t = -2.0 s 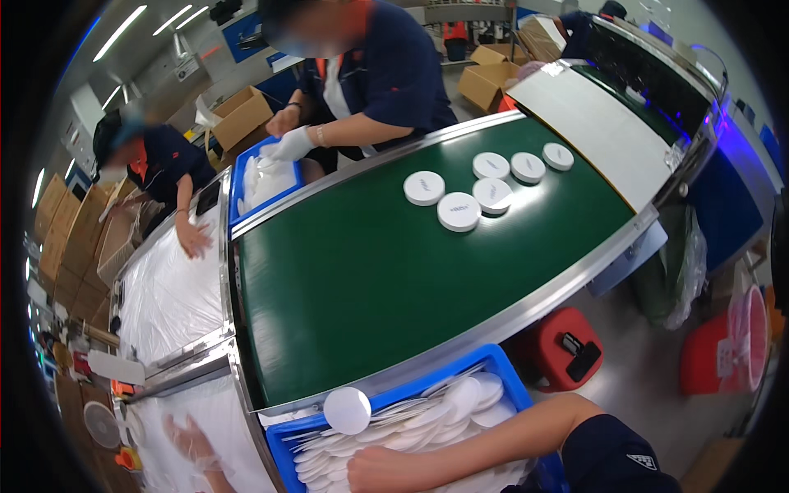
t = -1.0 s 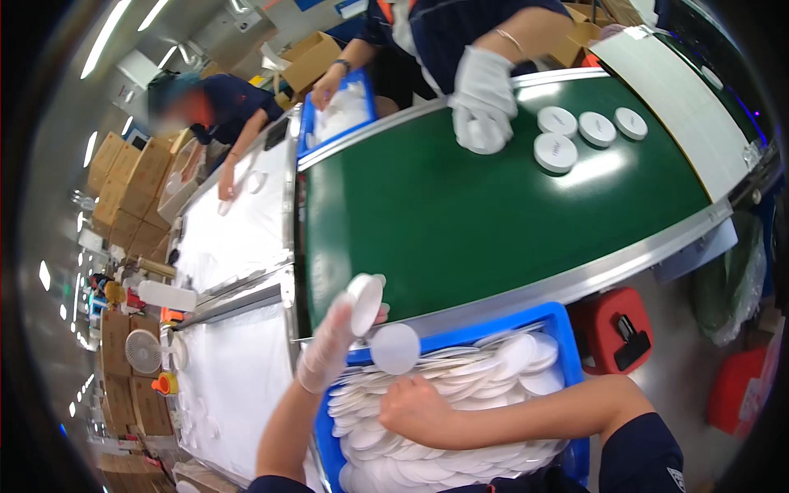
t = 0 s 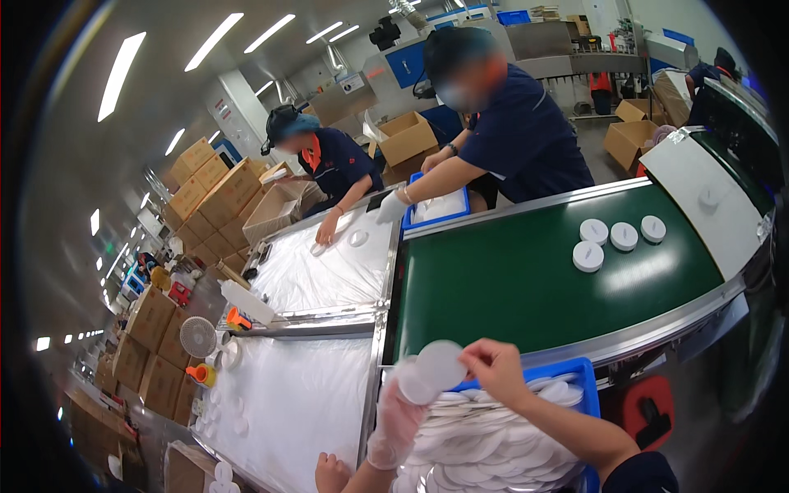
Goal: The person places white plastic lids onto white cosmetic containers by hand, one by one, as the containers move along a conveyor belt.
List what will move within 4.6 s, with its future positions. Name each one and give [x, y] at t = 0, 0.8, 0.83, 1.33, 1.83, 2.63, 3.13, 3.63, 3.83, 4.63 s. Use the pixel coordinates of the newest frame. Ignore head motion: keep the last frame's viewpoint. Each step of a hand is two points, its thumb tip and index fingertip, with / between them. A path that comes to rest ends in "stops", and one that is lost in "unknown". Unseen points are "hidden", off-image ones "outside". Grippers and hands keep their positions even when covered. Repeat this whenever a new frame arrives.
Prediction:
white round plastic lid: [417, 382] [436, 396] [435, 396] [438, 402] [429, 402] [344, 369] [326, 407] hidden hidden hidden
thin white liner disc: [441, 365] [436, 396] [435, 395] [433, 399] [426, 402] hidden hidden hidden hidden hidden
white round plastic lid: [624, 237] [624, 237] [624, 237] [624, 237] [624, 237] [624, 237] [624, 237] [624, 237] [606, 246] [523, 333]
left hand: [387, 374]/[411, 362] [439, 381]/[438, 377] [438, 382]/[437, 378] [432, 393]/[432, 380] [421, 394]/[420, 379] [377, 376]/[373, 366] [327, 391]/[323, 394] [492, 311]/[481, 279] [571, 267]/[558, 232] [439, 329]/[459, 322]
right hand: [460, 362]/[461, 361] [447, 387]/[453, 379] [446, 387]/[453, 379] [444, 385]/[446, 377] [447, 390]/[452, 382] [433, 439]/[435, 434] [438, 434]/[439, 431] [428, 413]/[427, 409] [409, 410]/[406, 405] [475, 336]/[477, 336]

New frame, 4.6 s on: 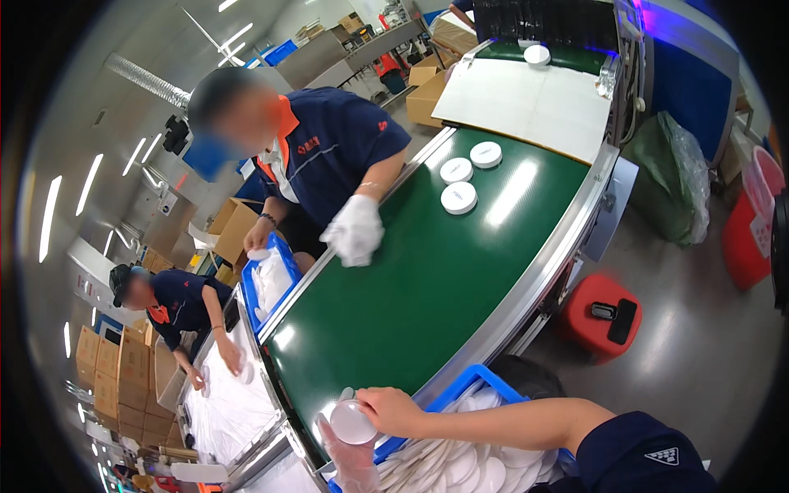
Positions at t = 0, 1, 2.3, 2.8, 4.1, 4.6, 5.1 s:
white round plastic lid: [351, 422] [315, 432] [324, 433] [316, 443] [313, 421] [298, 428] hidden
thin white liner disc: [354, 422] [369, 428] [374, 426] [372, 433] hidden hidden hidden
left hand: [326, 418]/[341, 398] [362, 430]/[359, 416] [367, 419]/[359, 413] [356, 422]/[361, 416] [387, 422]/[378, 422] [344, 431]/[323, 415] [310, 487]/[294, 485]
right hand: [358, 406]/[362, 403] [376, 419]/[379, 411] [378, 412]/[376, 406] [370, 421]/[376, 414] [366, 412]/[374, 406] [353, 431]/[358, 422] [399, 481]/[402, 477]

